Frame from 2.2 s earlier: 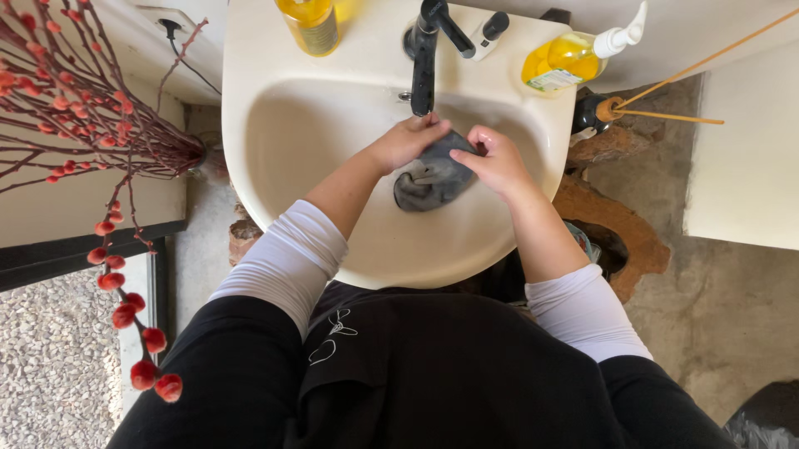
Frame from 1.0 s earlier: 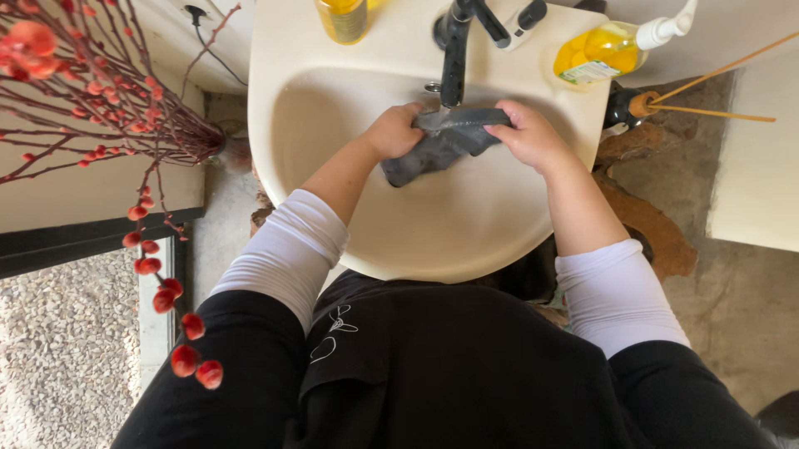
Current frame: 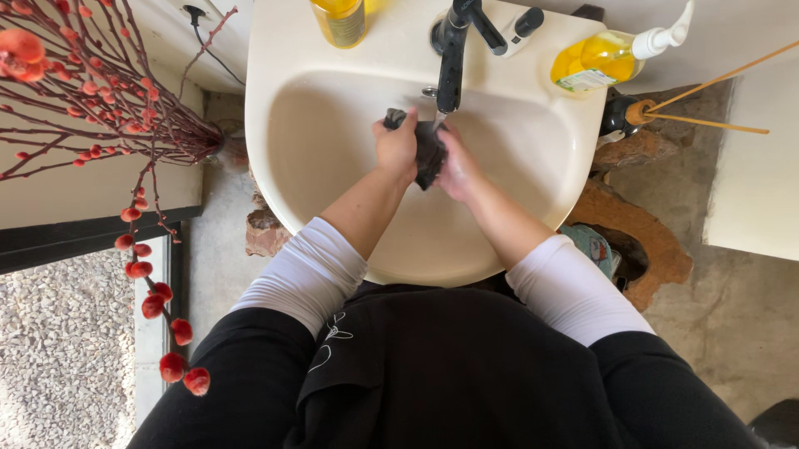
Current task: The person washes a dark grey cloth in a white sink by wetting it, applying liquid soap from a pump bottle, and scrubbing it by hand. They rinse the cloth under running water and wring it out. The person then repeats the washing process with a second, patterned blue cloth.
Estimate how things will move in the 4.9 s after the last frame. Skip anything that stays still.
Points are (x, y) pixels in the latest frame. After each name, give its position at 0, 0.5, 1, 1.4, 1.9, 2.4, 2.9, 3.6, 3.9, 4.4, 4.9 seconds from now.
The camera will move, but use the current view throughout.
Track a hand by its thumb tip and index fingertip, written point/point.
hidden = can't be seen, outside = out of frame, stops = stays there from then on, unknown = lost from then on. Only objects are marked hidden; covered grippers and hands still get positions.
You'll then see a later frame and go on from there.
grey and yellow-green cloth: (426, 150) (425, 151) (412, 149) (418, 160) (425, 153) (420, 154) (421, 155) (435, 170) (436, 177) (421, 156) (421, 163)
yellow soap bottle with white pump: (601, 60) (601, 60) (601, 60) (601, 60) (601, 60) (601, 60) (601, 60) (601, 60) (601, 60) (601, 60) (591, 117)
left hand: (412, 109)/(396, 115) (420, 121)/(423, 136) (407, 108)/(382, 117) (418, 150)/(420, 136) (418, 142)/(411, 142) (420, 147)/(414, 146) (431, 139)/(420, 136) (434, 156)/(441, 156) (428, 171)/(430, 159) (427, 126)/(435, 134) (409, 142)/(423, 143)
right hand: (444, 136)/(439, 128) (441, 114)/(421, 129) (429, 144)/(431, 144) (435, 134)/(431, 137) (463, 118)/(461, 118) (441, 129)/(435, 128) (468, 106)/(470, 91) (479, 139)/(485, 133) (460, 173)/(462, 151) (559, 106)/(619, 96) (573, 114)/(659, 87)

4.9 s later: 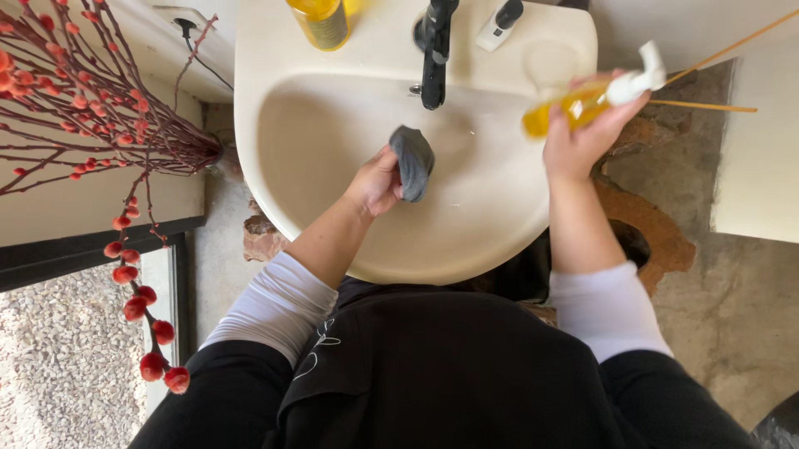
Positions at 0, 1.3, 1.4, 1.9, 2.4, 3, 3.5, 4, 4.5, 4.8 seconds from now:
yellow soap bottle with white pump: (581, 106) (469, 211) (466, 214) (472, 214) (466, 213) (462, 215) (434, 192) (438, 196) (450, 184) (577, 62)
left hand: (399, 141)/(414, 142) (398, 139)/(433, 144) (392, 135)/(433, 145) (389, 132)/(437, 143) (347, 128)/(416, 130) (365, 132)/(407, 135) (376, 132)/(421, 139) (393, 133)/(433, 144) (401, 138)/(441, 150) (397, 132)/(435, 146)
right hand: (562, 104)/(647, 72) (450, 214)/(461, 163) (449, 221)/(458, 160) (452, 217)/(468, 165) (448, 215)/(457, 158) (439, 213)/(446, 160) (408, 191)/(416, 142) (414, 193)/(425, 143) (428, 181)/(455, 131) (560, 53)/(621, 26)

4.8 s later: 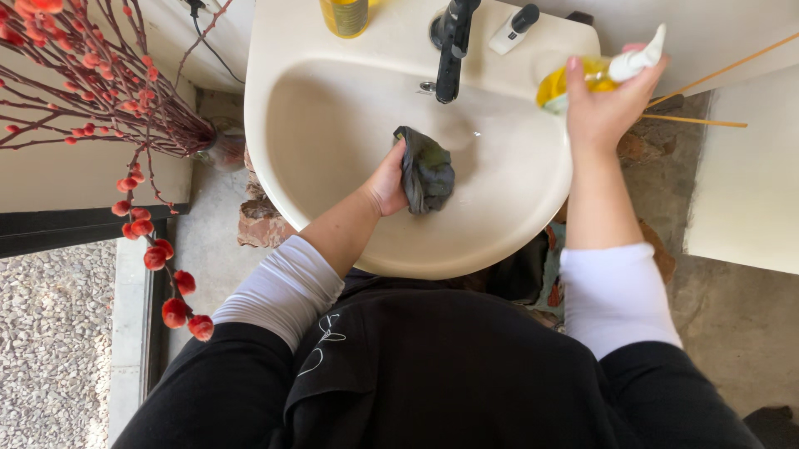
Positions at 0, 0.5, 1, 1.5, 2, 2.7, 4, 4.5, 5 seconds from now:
grey and yellow-green cloth: (426, 171) (431, 178) (433, 164) (415, 148) (408, 157) (431, 157) (410, 166) (427, 156) (451, 161)
left hand: (406, 133)/(442, 149) (430, 151)/(447, 165) (412, 138)/(419, 156) (400, 136)/(420, 147) (377, 126)/(412, 125) (402, 148)/(393, 144) (399, 130)/(402, 155) (399, 148)/(413, 139) (431, 152)/(449, 141)
right hand: (571, 68)/(631, 47) (549, 127)/(575, 101) (481, 137)/(468, 136) (415, 150)/(408, 155) (414, 152)/(419, 156) (453, 141)/(446, 129) (415, 144)/(400, 156) (450, 144)/(452, 141) (462, 136)/(467, 142)

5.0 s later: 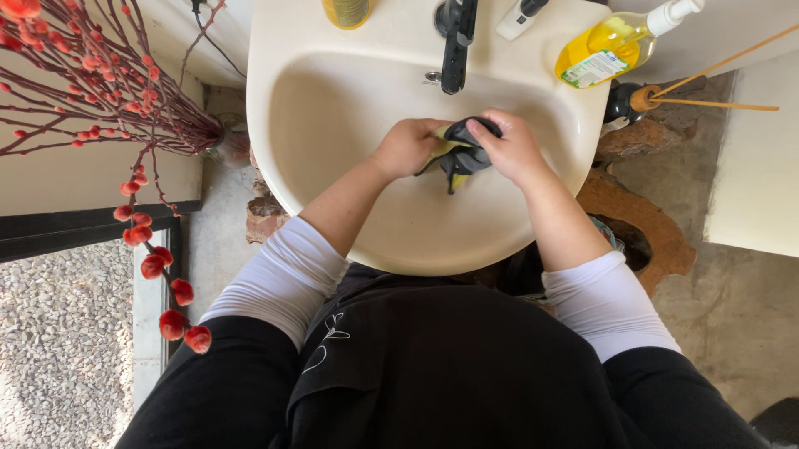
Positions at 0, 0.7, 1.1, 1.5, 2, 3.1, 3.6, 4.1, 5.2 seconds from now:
grey and yellow-green cloth: (458, 152) (430, 148) (446, 158) (448, 168) (444, 167) (426, 165) (419, 155) (429, 170) (436, 144)
yellow soap bottle with white pump: (609, 49) (609, 49) (578, 108) (484, 201) (478, 206) (605, 42) stops
left hand: (437, 143)/(456, 132) (408, 106)/(436, 121) (413, 118)/(447, 123) (426, 136)/(460, 146) (417, 135)/(451, 143) (417, 128)/(437, 139) (405, 108)/(424, 125) (414, 135)/(433, 146) (438, 148)/(434, 135)
right hand: (469, 126)/(475, 132) (564, 68)/(657, 61) (565, 116)/(663, 63) (467, 206)/(481, 155) (461, 212)/(473, 161) (553, 102)/(606, 72) (427, 129)/(423, 131) (422, 106)/(417, 110) (441, 137)/(438, 133)

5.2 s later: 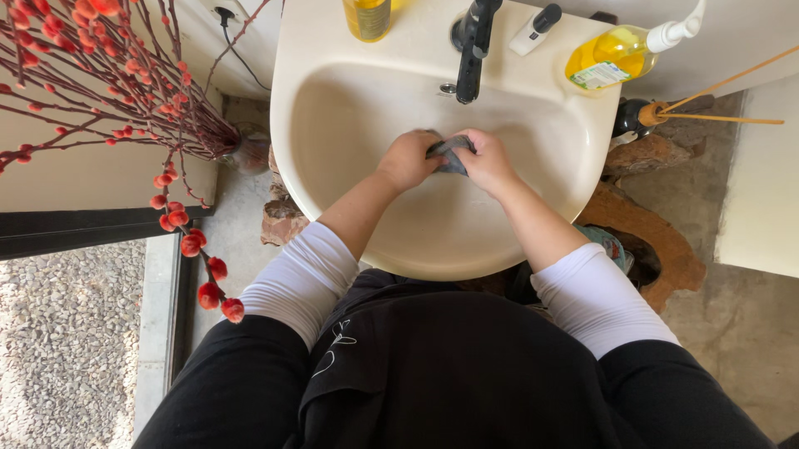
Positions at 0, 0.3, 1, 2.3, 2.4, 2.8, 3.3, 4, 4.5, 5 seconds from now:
grey and yellow-green cloth: (449, 155) (444, 152) (432, 154) (461, 158) (459, 160) (462, 151) (436, 153) (421, 140) (429, 145) (433, 167)
left hand: (451, 158)/(448, 146) (438, 138)/(438, 141) (421, 128)/(442, 136) (439, 150)/(448, 151) (441, 149)/(447, 150) (441, 177)/(427, 160) (419, 135)/(426, 116) (429, 119)/(430, 127) (429, 124)/(420, 125) (434, 121)/(436, 144)
right hand: (454, 148)/(451, 144) (461, 149)/(462, 138) (433, 152)/(434, 158) (494, 122)/(489, 130) (481, 133)/(477, 138) (504, 125)/(498, 119) (446, 186)/(451, 156) (439, 133)/(438, 128) (445, 132)/(421, 149) (434, 148)/(437, 156)

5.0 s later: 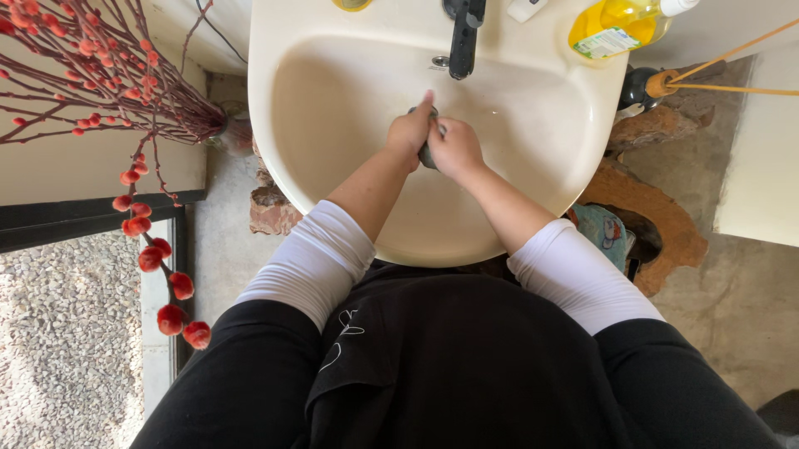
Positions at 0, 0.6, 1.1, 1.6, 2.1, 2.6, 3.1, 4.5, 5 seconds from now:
grey and yellow-green cloth: (427, 146) (455, 130) (435, 138) (440, 144) (437, 151) (437, 151) (437, 143) (434, 139) (423, 110)
yellow soap bottle with white pump: (622, 22) (622, 22) (622, 22) (509, 165) (480, 193) (480, 194) (483, 166) (623, 25) (623, 25)
left hand: (427, 97)/(430, 121) (414, 135)/(420, 111) (430, 106)/(447, 103) (422, 108)/(458, 119) (419, 111)/(454, 117) (418, 110)/(453, 116) (415, 104)/(454, 112) (417, 97)/(446, 134) (394, 95)/(431, 93)
right hand: (428, 126)/(431, 134) (524, 113)/(542, 103) (585, 33)/(692, 14) (486, 167)/(535, 93) (461, 198)/(475, 140) (458, 197)/(476, 146) (500, 143)/(513, 131) (478, 119)/(470, 119) (423, 109)/(417, 108)

